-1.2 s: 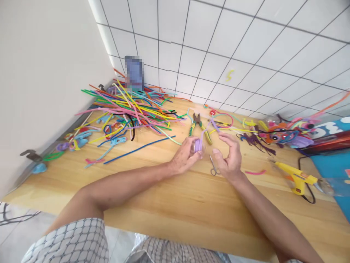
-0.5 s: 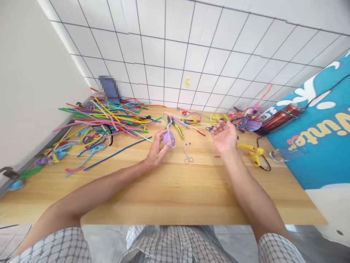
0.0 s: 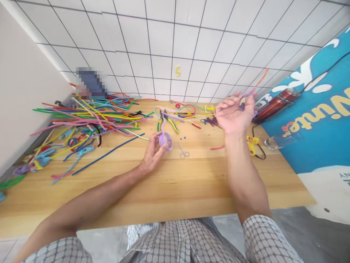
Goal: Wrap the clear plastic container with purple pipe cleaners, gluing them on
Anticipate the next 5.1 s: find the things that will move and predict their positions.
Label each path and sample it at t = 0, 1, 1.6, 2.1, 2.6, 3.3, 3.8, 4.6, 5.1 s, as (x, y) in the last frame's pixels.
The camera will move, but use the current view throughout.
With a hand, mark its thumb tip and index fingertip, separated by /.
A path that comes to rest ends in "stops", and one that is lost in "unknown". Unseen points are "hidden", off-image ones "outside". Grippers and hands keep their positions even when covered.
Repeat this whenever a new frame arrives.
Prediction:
yellow and black utility knife: hidden hidden (201, 134) (206, 133) (210, 133) (211, 132) (213, 134) stops
left hand: (166, 145)/(161, 133) (169, 148)/(167, 135) (169, 148)/(167, 135) (168, 148)/(166, 135) (168, 147)/(166, 135) (168, 148)/(166, 135) (168, 148)/(166, 136) (169, 150)/(169, 136) (170, 150)/(169, 136)
right hand: (249, 93)/(227, 96) (191, 112)/(189, 112) (205, 139)/(206, 140) (208, 137)/(209, 140) (210, 135)/(215, 143) (214, 136)/(214, 134) (181, 149)/(177, 139) (169, 155)/(167, 137) (170, 155)/(167, 139)

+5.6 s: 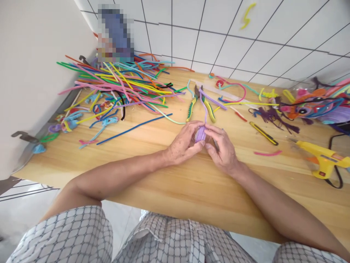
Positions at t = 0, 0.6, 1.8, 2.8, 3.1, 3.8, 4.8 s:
clear plastic container wrapped in purple pipe cleaner: (200, 135) (201, 135) (201, 136) (207, 145) (204, 140) (202, 135) (202, 135)
left hand: (203, 143)/(207, 125) (202, 142)/(206, 125) (203, 144)/(206, 125) (203, 152)/(214, 137) (203, 147)/(208, 131) (203, 144)/(205, 126) (202, 144)/(206, 126)
right hand: (206, 144)/(204, 130) (206, 145)/(203, 133) (205, 144)/(204, 134) (213, 152)/(210, 129) (211, 155)/(216, 130) (210, 143)/(210, 128) (204, 146)/(206, 129)

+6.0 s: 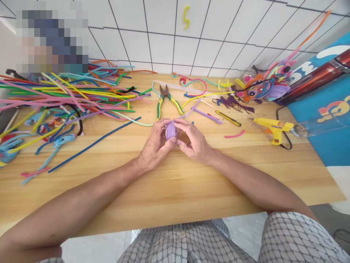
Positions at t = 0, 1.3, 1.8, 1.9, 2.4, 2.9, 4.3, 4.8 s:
right hand: (175, 141)/(172, 123) (177, 142)/(172, 124) (175, 143)/(173, 125) (174, 143)/(173, 126) (174, 143)/(171, 125) (176, 141)/(172, 126) (193, 125)/(193, 112) (306, 134)/(318, 129)

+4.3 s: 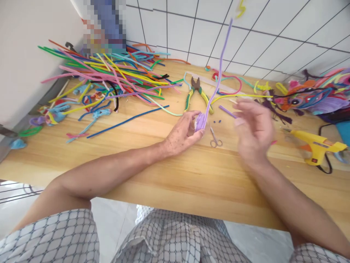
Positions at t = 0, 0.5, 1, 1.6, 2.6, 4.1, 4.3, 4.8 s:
yellow hot glue gun: (318, 146) (318, 146) (342, 131) (244, 125) (236, 129) (241, 130) (241, 130) (244, 129)
left hand: (203, 133)/(202, 114) (203, 133)/(203, 115) (203, 134)/(204, 116) (203, 133)/(203, 112) (203, 135)/(205, 115) (205, 136)/(212, 120) stops
right hand: (228, 123)/(231, 108) outside (324, 127)/(326, 135) (223, 128)/(230, 130) (223, 131)/(226, 136) (223, 134)/(227, 130) (224, 133)/(228, 130) (227, 134)/(229, 131)

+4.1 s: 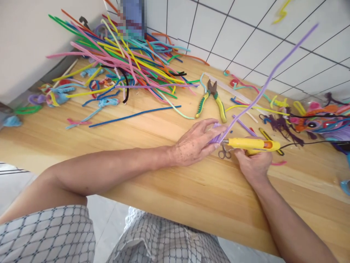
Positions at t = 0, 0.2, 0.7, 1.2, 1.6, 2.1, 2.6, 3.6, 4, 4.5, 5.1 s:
yellow hot glue gun: (253, 145) (254, 145) (256, 145) (257, 145) (258, 144) (255, 144) (246, 143) (240, 140) stops
left hand: (216, 146)/(228, 130) (217, 146)/(228, 130) (216, 146)/(228, 129) (217, 146)/(229, 130) (217, 146)/(228, 130) (218, 146)/(228, 127) (214, 145)/(225, 126) (213, 144)/(222, 127) stops

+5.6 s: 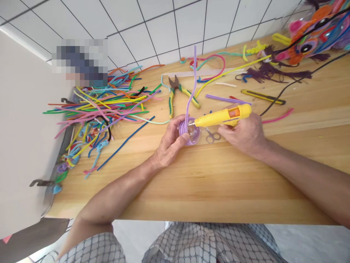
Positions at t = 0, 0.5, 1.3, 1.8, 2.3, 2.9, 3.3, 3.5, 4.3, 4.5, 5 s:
yellow hot glue gun: (225, 116) (224, 120) (332, 56) (329, 75) (325, 94) stops
left hand: (187, 136)/(188, 117) (187, 136)/(188, 117) (191, 137)/(190, 119) (191, 138)/(191, 119) (193, 142)/(194, 123) (194, 143)/(194, 123) (194, 143)/(195, 122) (194, 144)/(194, 125) (188, 141)/(193, 125) (186, 142)/(193, 125) (190, 140)/(194, 125)
right hand: (222, 124)/(220, 120) (222, 126)/(217, 119) (304, 75)/(306, 74) unknown

